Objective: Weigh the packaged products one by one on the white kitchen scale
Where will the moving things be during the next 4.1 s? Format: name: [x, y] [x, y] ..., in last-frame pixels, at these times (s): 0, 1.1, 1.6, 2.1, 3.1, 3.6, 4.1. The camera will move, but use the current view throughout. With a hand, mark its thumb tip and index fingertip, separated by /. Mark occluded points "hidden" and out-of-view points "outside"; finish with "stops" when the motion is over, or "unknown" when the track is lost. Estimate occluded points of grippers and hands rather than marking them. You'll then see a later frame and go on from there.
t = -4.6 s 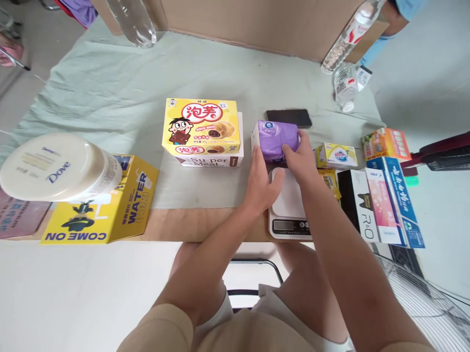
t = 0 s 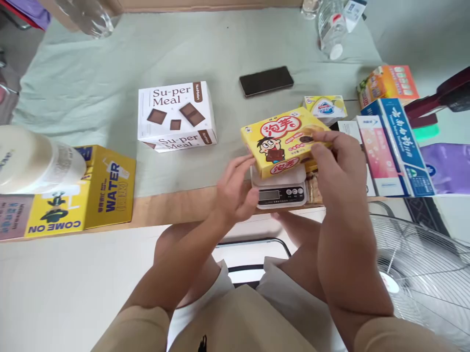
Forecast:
yellow cream puff box: [285, 140] [321, 114] [364, 130] [401, 136] stops
white Super Meal box: [177, 115] [177, 115] [177, 115] [177, 115] [186, 115] [281, 152] [299, 156]
left hand: [257, 190]/[258, 161] [347, 206]/[351, 136] [403, 170]/[401, 126] [194, 145]/[196, 122] [126, 144]/[158, 122] [213, 163]/[241, 147] [244, 166]/[242, 155]

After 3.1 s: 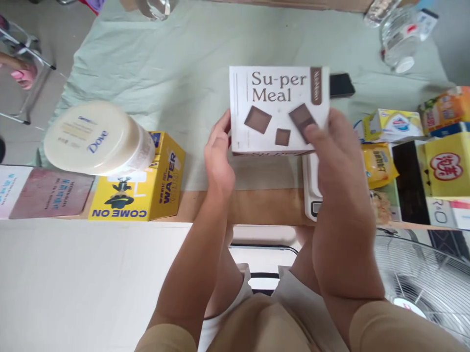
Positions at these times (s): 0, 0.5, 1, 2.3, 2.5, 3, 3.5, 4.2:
white Super Meal box: [279, 110] [389, 163] [398, 170] outside outside outside hidden hidden
cream Dove jar: [97, 139] [97, 139] [97, 139] [97, 139] [97, 139] [97, 139] [97, 139] [126, 137]
left hand: [226, 132]/[243, 112] [323, 166]/[334, 152] [332, 173]/[317, 159] outside/[457, 130] outside outside [248, 210]/[254, 217] outside/[49, 178]

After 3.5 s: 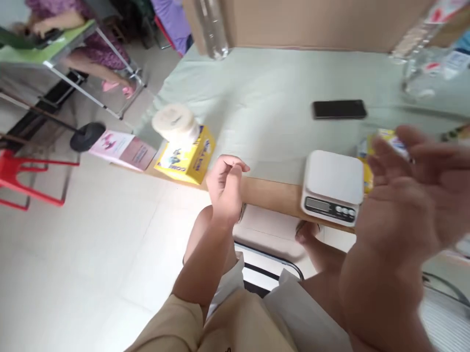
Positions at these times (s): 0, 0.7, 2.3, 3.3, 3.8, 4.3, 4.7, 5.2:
cream Dove jar: [176, 124] [187, 122] [362, 165] outside [449, 122] [448, 132] stops
left hand: [238, 159]/[243, 170] [130, 159]/[155, 130] [331, 181]/[322, 158] [464, 94]/outside [431, 140]/[447, 115] outside [148, 161]/[160, 166] [160, 162]/[161, 161]
right hand: [378, 175]/[407, 139] [175, 146]/[179, 108] [380, 191]/[393, 174] unknown

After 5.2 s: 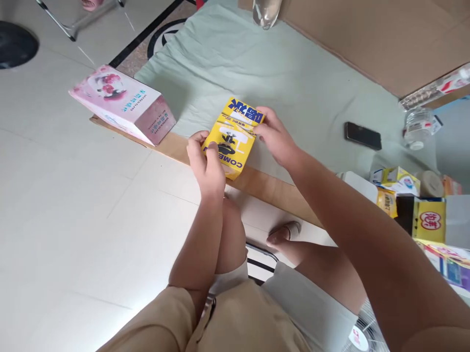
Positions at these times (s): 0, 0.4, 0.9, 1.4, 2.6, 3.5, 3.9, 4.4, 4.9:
yellow COME ON WATER box: [234, 136] [320, 166] [384, 185] [369, 185] [407, 137] [407, 150] [406, 153] stops
black smartphone: [363, 136] [363, 136] [363, 136] [363, 136] [363, 136] [363, 136] [363, 136] [372, 131] [364, 129]
left hand: [211, 143]/[208, 140] [263, 157]/[268, 157] [403, 145]/[405, 158] [397, 168]/[368, 163] [449, 144]/[402, 138] [436, 140]/[413, 135] [425, 136]/[415, 138] [356, 136]/[362, 131] [331, 126]/[332, 125]
right hand: [250, 128]/[251, 112] [363, 194]/[379, 163] [414, 218]/[437, 205] [430, 218]/[468, 205] [460, 205]/[444, 186] outside/[448, 175] [458, 176]/[432, 173] [447, 182]/[440, 174] [416, 180]/[417, 170]

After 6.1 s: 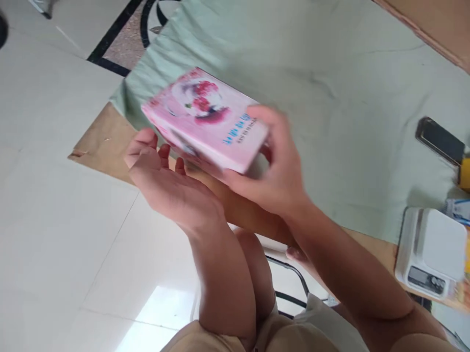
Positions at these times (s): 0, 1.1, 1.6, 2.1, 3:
pink floral box: [206, 119] outside outside outside outside
right hand: [222, 174]/[242, 119] outside outside outside outside

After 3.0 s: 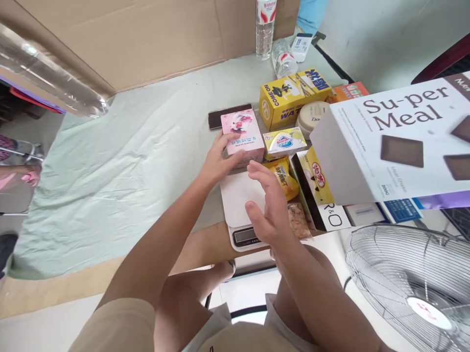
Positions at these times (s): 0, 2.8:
white Super Meal box: [397, 142] [171, 239]
pink floral box: [242, 135] [246, 144]
left hand: [247, 153]/[242, 138] [132, 271]/[139, 253]
right hand: [244, 204]/[245, 177] [181, 325]/[179, 255]

